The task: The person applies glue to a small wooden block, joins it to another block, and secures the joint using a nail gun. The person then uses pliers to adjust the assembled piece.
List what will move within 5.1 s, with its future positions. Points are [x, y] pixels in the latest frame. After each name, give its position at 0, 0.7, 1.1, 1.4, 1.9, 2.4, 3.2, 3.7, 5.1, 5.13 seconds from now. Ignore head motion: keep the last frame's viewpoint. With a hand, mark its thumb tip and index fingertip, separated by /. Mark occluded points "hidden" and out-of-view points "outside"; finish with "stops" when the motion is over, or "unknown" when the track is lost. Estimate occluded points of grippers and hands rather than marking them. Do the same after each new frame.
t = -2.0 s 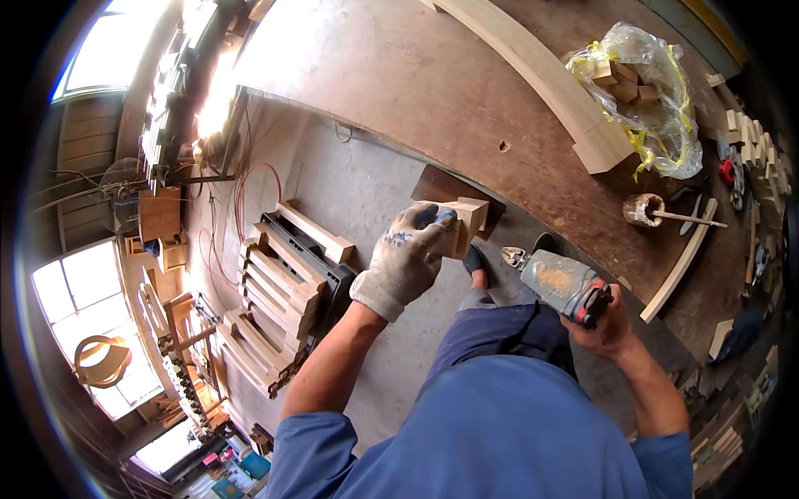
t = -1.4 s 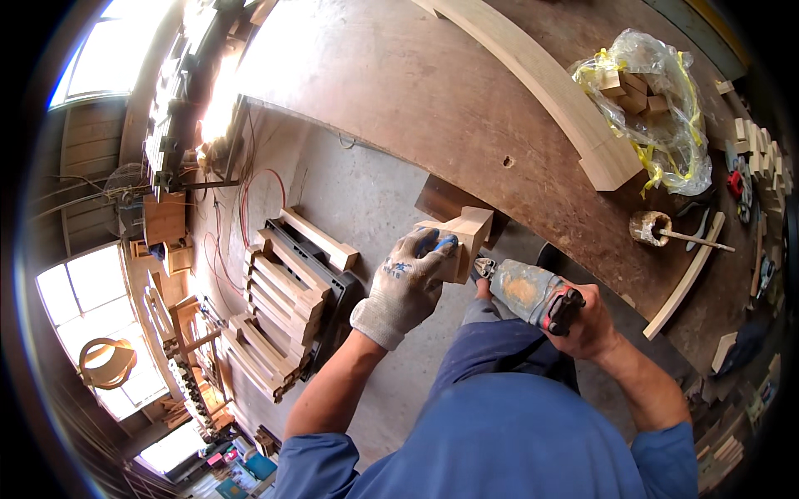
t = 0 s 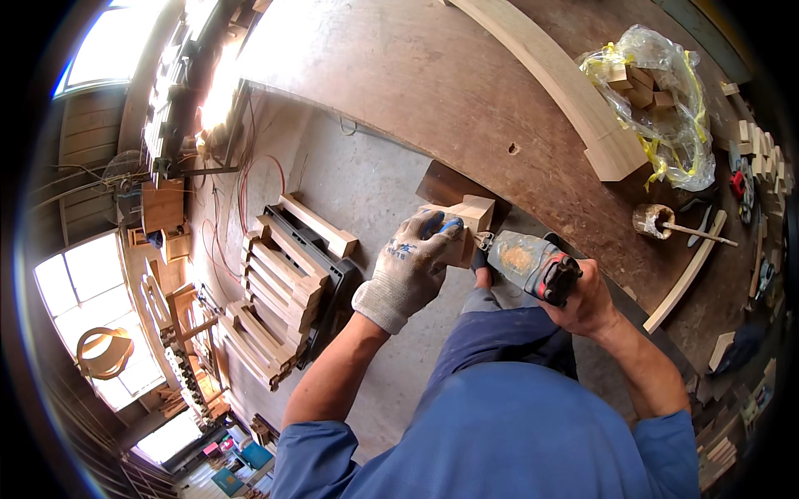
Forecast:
grey and red nail gun: [528, 262] [526, 263] [525, 263] [528, 273] [519, 283] [518, 284] [518, 283] [550, 281] [567, 290] [566, 290]
small wooden block: [454, 241] [454, 242] [455, 242] [454, 242] [454, 243] [454, 244] [455, 244] [452, 240] [429, 230] [430, 231]
left hand: [438, 263]/[458, 224] [438, 263]/[460, 223] [439, 263]/[459, 224] [439, 262]/[459, 223] [441, 262]/[459, 222] [441, 262]/[460, 221] [441, 261]/[459, 222] [440, 261]/[457, 218] [453, 254]/[400, 198] [451, 254]/[406, 196]
right hand: [541, 300]/[536, 280] [539, 296]/[536, 279] [538, 290]/[542, 279] [541, 295]/[545, 288] [535, 302]/[537, 294] [531, 306]/[533, 296] [531, 303]/[535, 295] [557, 315]/[561, 296] [567, 323]/[575, 315] [567, 323]/[575, 315]

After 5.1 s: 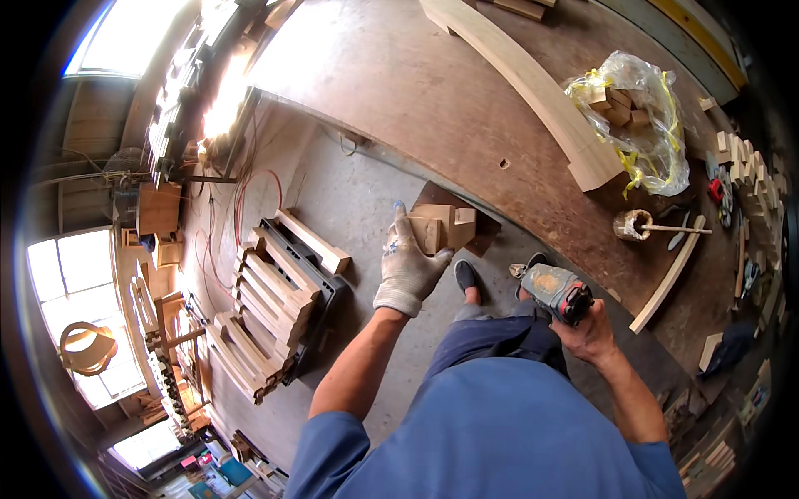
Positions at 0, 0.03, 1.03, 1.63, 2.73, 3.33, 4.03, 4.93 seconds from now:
grey and red nail gun: [553, 289] [553, 289] [543, 286] [532, 286] [518, 277] [498, 263] [488, 241] [497, 247]
left hand: [447, 257]/[401, 204] [445, 257]/[406, 202] [448, 305]/[434, 281] [475, 333]/[475, 318] [424, 264]/[427, 216] [424, 264]/[431, 219] stops
right hand: [555, 321]/[562, 312] [555, 321]/[562, 312] [552, 315]/[559, 312] [544, 312]/[550, 304] [530, 312]/[524, 293] [510, 295]/[509, 281] [503, 271]/[506, 258] [513, 277]/[509, 267]

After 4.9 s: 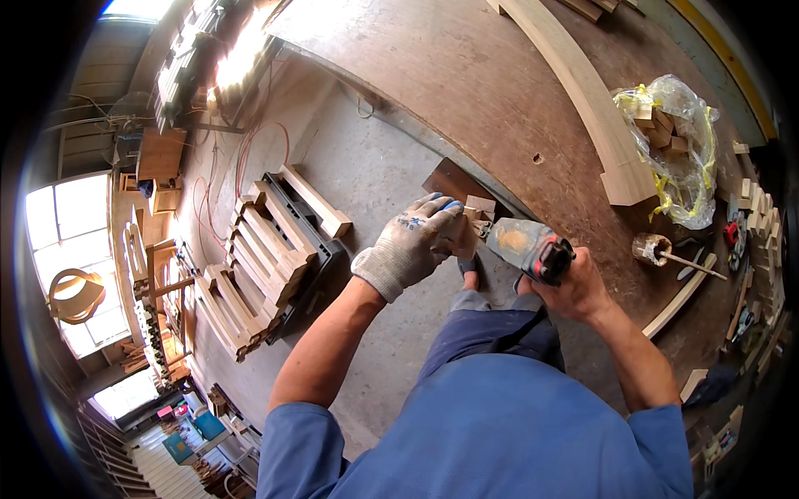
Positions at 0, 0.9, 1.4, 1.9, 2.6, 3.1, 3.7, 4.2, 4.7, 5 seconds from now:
grey and red nail gun: [524, 247] [515, 264] [524, 257] [519, 247] [562, 276] [682, 344] stops
small wooden block: [451, 231] [452, 229] [453, 229] [455, 228] [457, 227] [435, 226] [385, 247] [377, 259] [378, 261] [381, 255]
long curved wooden leg: [469, 225] [469, 225] [469, 225] [469, 225] [469, 225] [469, 227] [437, 232] [426, 239] stops
right hand: [532, 280]/[530, 269] [518, 293]/[517, 281] [523, 290]/[527, 272] [520, 284]/[531, 267] [556, 320]/[557, 285] [669, 346]/[670, 354] [684, 312]/[688, 308] outside outside outside

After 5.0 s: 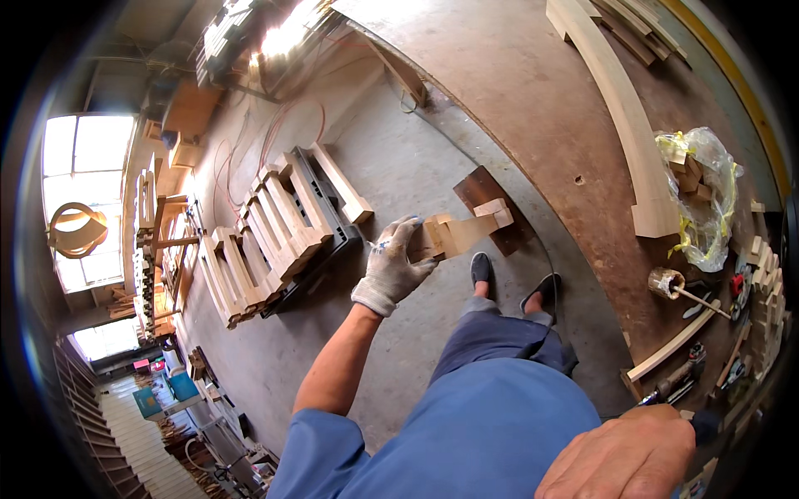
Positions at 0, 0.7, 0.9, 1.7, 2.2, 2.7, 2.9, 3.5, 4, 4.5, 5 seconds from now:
grey-handled pliers: [697, 301] [697, 301] [697, 301] [697, 301] [697, 301] [697, 301] [697, 301] [697, 301] [697, 301] [696, 285] [639, 363]
small wooden block: [418, 241] [418, 194] [435, 201] [456, 209] [475, 230] [481, 227] [480, 228] [470, 222] [468, 210] [473, 212] [474, 212]
long curved wooden leg: [464, 231] [491, 249] [491, 249] [485, 243] [496, 229] [501, 227] [499, 227] [511, 236] [521, 244] [533, 249] [505, 247]
left hand: [434, 259]/[417, 220] [449, 209]/[420, 193] [455, 201]/[442, 196] [466, 219]/[459, 202] [483, 250]/[480, 209] [487, 245]/[479, 206] [487, 246]/[478, 206] [469, 244]/[460, 203] [452, 232]/[439, 191] [471, 240]/[450, 194] [473, 234]/[463, 190]
right hand: outside [543, 280]/[543, 279] [521, 256]/[525, 251] [493, 267]/[489, 217] [492, 253]/[497, 210] [490, 250]/[497, 210] [490, 249]/[496, 211] [511, 257]/[518, 220] [675, 280]/[687, 295] [668, 268]/[675, 284] [616, 347]/[608, 334]

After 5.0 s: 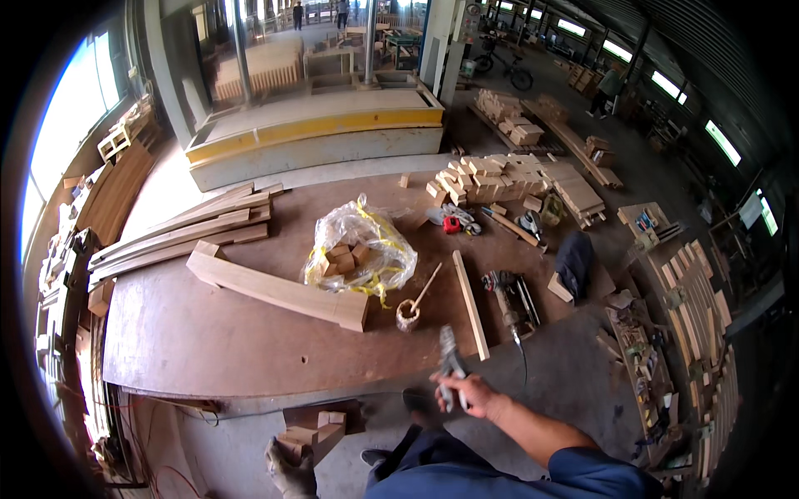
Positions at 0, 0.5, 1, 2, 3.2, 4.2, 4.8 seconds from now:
grey-handled pliers: [451, 366] [340, 424] [340, 422] [323, 425] [330, 423] [318, 418] [320, 415]
right hand: [443, 377]/[434, 380] [355, 440]/[353, 426] [366, 431]/[360, 410] [362, 413]/[355, 403] [357, 429]/[368, 426] [352, 402]/[345, 395] [345, 405]/[348, 391]

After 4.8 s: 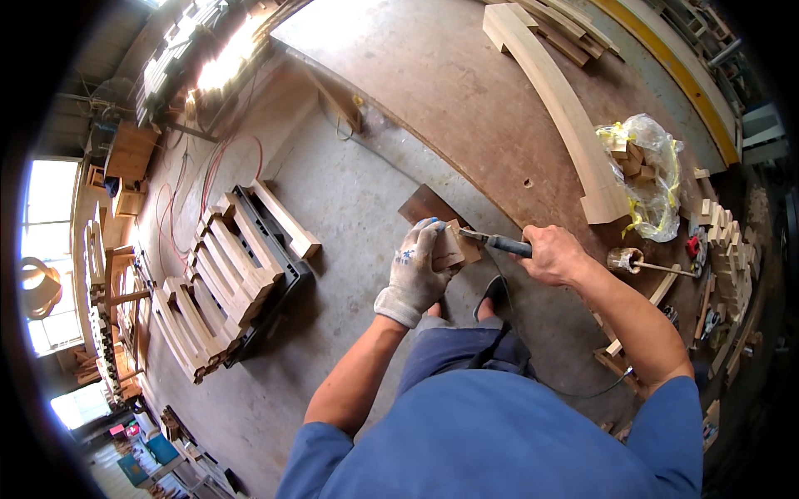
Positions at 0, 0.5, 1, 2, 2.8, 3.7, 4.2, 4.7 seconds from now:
grey-handled pliers: [502, 243] [507, 246] [479, 238] [487, 235] [512, 259] [493, 196] [522, 241] [512, 268]
small wooden block: [446, 247] [447, 245] [442, 240] [446, 243] [447, 245] [434, 264] [443, 242] [462, 246]
long curved wooden leg: [466, 246] [467, 247] [490, 252] [488, 253] [465, 248] [474, 249] stops
left hand: [455, 264]/[442, 225] [456, 263]/[445, 223] [448, 266]/[434, 228] [455, 263]/[444, 226] [459, 259]/[442, 224] [446, 264]/[433, 258] [444, 263]/[447, 220] [461, 262]/[468, 227]
right hand: [518, 255]/[532, 248] [514, 268]/[519, 258] [509, 261]/[512, 254] [518, 255]/[517, 246] [508, 267]/[505, 275] [485, 209]/[476, 212] [519, 264]/[518, 263] [521, 296]/[532, 295]

